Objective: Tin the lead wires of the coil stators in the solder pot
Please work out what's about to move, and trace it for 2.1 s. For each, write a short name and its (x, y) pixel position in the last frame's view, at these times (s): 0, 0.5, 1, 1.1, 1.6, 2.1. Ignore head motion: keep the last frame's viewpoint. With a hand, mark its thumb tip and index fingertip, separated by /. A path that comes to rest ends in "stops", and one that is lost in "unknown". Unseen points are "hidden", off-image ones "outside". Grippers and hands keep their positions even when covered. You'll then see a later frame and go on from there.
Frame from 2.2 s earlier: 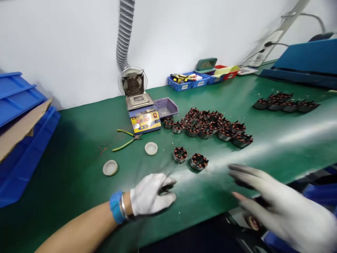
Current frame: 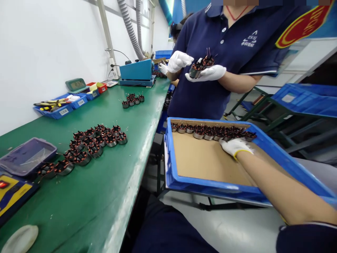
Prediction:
black stator with copper coils: (122, 138) (122, 138) (124, 142) (124, 143) outside outside
right hand: (218, 142)/(224, 138) (214, 142)/(220, 140) (121, 150)/(123, 140) (120, 148)/(125, 143) outside outside

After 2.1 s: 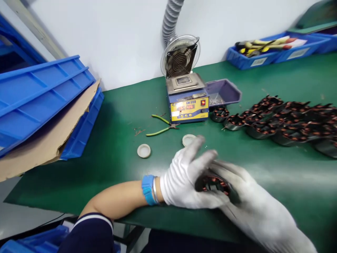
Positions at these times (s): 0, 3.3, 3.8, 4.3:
black stator with copper coils: (214, 186) (206, 162) (224, 170) (234, 178)
left hand: (231, 207)/(221, 160) (221, 184)/(205, 154) unknown

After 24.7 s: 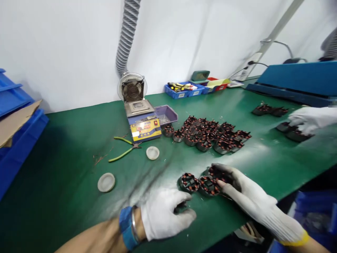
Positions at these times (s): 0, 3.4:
left hand: (192, 216)/(192, 204) (177, 182)/(163, 173)
right hand: (220, 181)/(218, 168) (185, 175)/(182, 157)

